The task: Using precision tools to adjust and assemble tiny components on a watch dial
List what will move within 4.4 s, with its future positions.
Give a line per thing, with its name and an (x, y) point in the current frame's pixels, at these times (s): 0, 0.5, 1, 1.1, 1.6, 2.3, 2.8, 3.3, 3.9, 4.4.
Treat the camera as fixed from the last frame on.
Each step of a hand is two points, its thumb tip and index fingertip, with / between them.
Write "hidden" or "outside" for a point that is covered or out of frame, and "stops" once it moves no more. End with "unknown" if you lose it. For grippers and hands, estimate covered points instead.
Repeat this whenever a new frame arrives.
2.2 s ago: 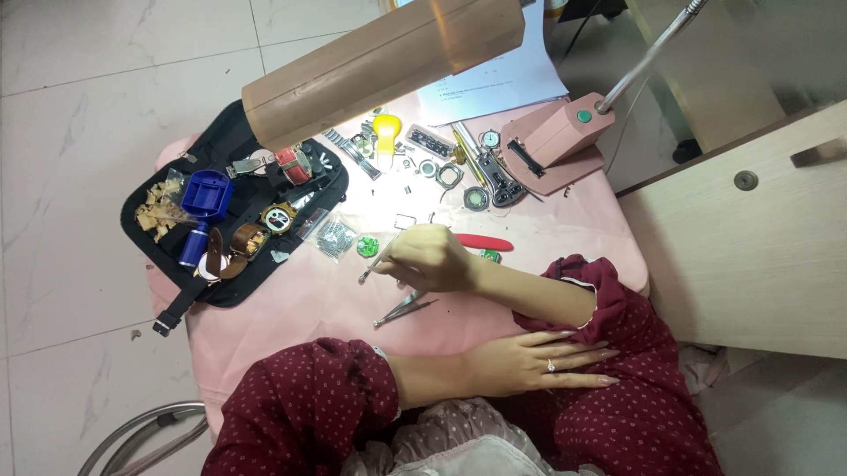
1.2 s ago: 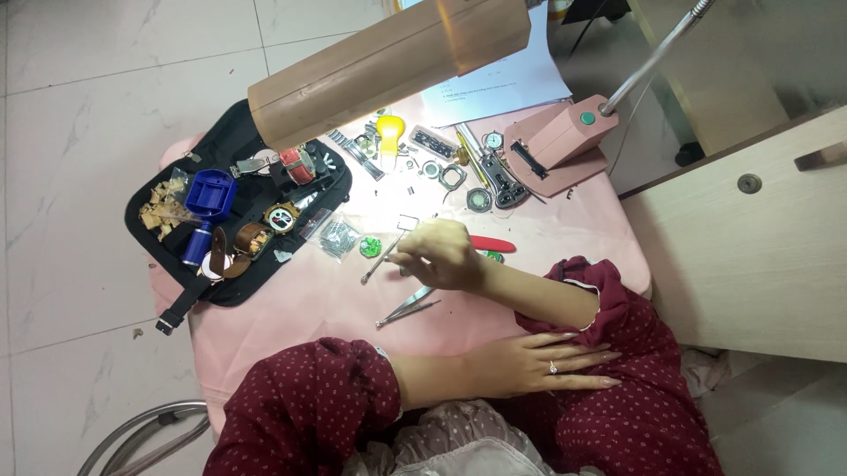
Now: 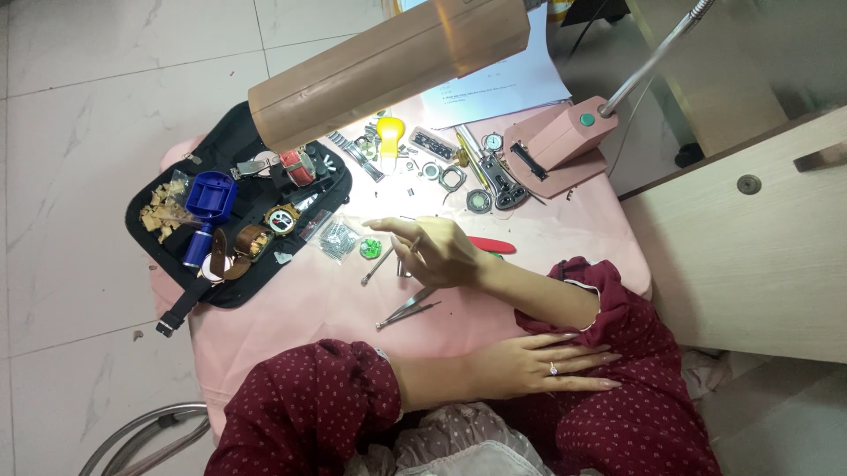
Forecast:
right hand: (398, 240)/(387, 229) (376, 265)/(364, 251) (386, 257)/(380, 227) (390, 258)/(377, 230) (398, 259)/(385, 255) (404, 248)/(403, 241) (416, 251)/(413, 257) (403, 252)/(404, 248) (404, 242)/(407, 238) (406, 248)/(409, 246)

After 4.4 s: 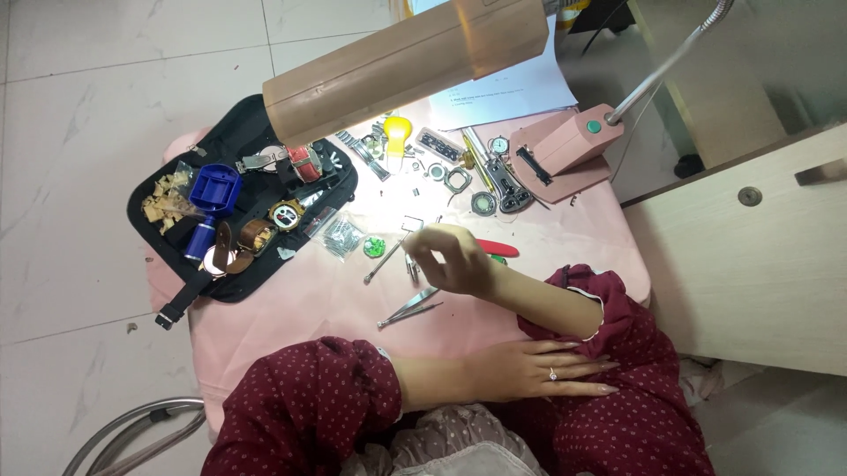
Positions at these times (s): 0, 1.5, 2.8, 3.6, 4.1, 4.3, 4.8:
right hand: (410, 248)/(414, 246) (392, 261)/(385, 246) (392, 264)/(381, 252) (396, 263)/(381, 254) (395, 264)/(381, 253) (409, 261)/(402, 262) (396, 261)/(383, 253)

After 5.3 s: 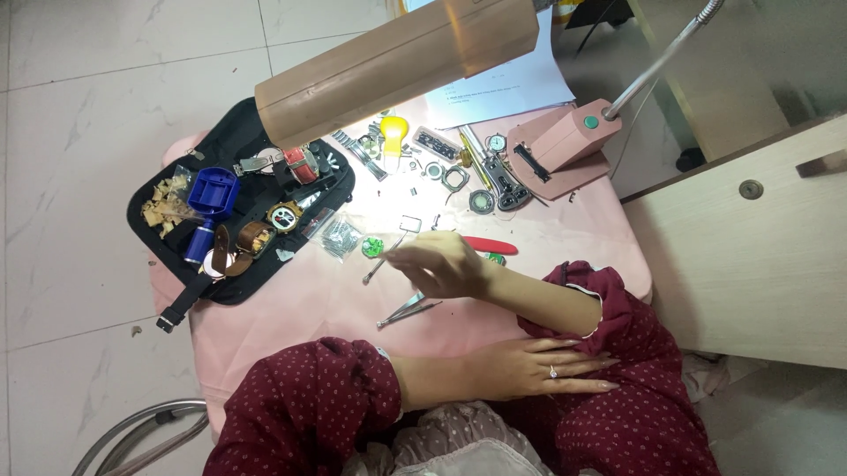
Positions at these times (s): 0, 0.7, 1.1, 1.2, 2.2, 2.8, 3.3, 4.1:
right hand: (396, 264)/(393, 260) (396, 261)/(386, 244) (406, 262)/(394, 252) (395, 262)/(383, 249) (397, 257)/(394, 236) (396, 263)/(384, 241) (405, 260)/(396, 255) (396, 259)/(383, 241)

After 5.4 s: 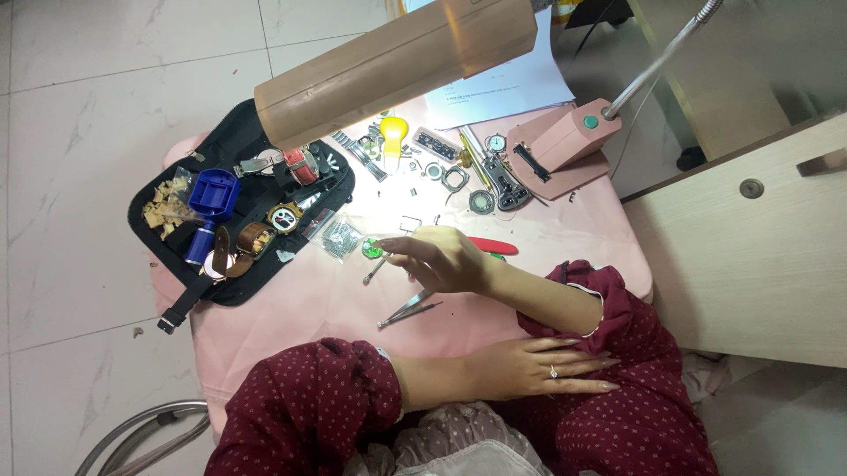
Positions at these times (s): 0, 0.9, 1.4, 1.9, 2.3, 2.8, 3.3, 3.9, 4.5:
small metal watchmaker's hammer: hidden hidden (409, 269) (408, 249) (408, 259) (402, 252) (400, 250) (395, 251) (392, 254)

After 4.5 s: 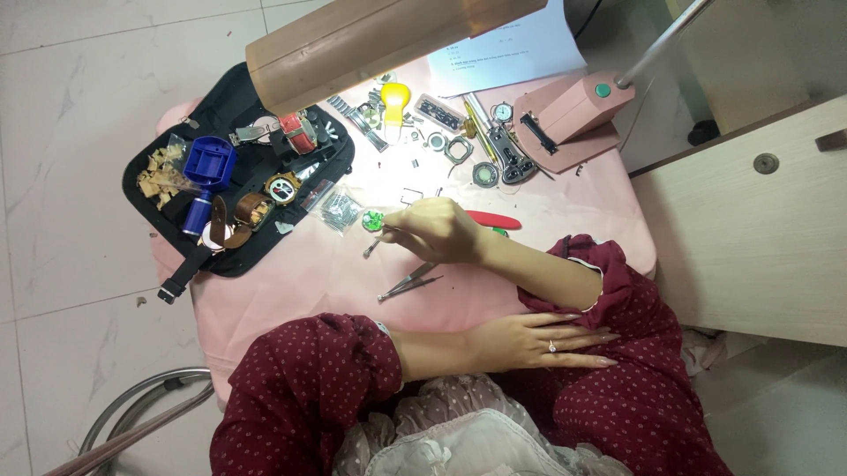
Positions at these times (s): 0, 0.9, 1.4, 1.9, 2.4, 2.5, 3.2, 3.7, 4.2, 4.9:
small metal watchmaker's hammer: (390, 227) (388, 231) (388, 231) (387, 228) (407, 228) (411, 218) (420, 189) (421, 188) (428, 190) (428, 203)
right hand: (386, 238)/(379, 225) (383, 240)/(376, 228) (381, 241)/(378, 229) (387, 236)/(377, 222) (396, 223)/(380, 198) (402, 218)/(390, 191) (419, 184)/(410, 162) (421, 153)/(417, 142) (447, 152)/(425, 136) (451, 192)/(452, 200)

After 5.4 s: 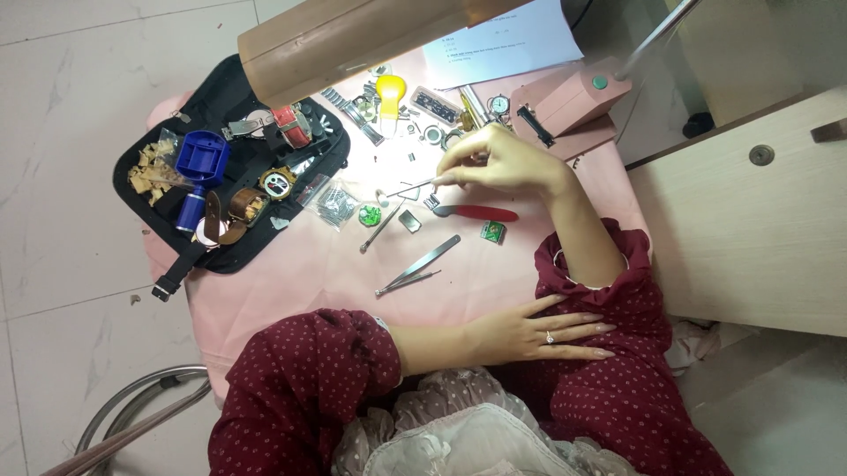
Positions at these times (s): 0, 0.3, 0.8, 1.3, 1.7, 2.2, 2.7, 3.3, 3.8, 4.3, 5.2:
small metal watchmaker's hammer: (408, 189) (419, 170) (419, 195) (409, 171) (417, 193) (425, 202) (428, 203) (425, 198) (424, 200) (428, 192) (428, 211)
right hand: (436, 184)/(434, 185) (445, 149)/(452, 154) (431, 167)/(464, 176) (430, 153)/(459, 166) (431, 167)/(472, 172) (444, 176)/(469, 180) (444, 169)/(470, 175) (441, 164)/(461, 172) (440, 164)/(462, 172) (445, 155)/(469, 169) (443, 176)/(461, 187)

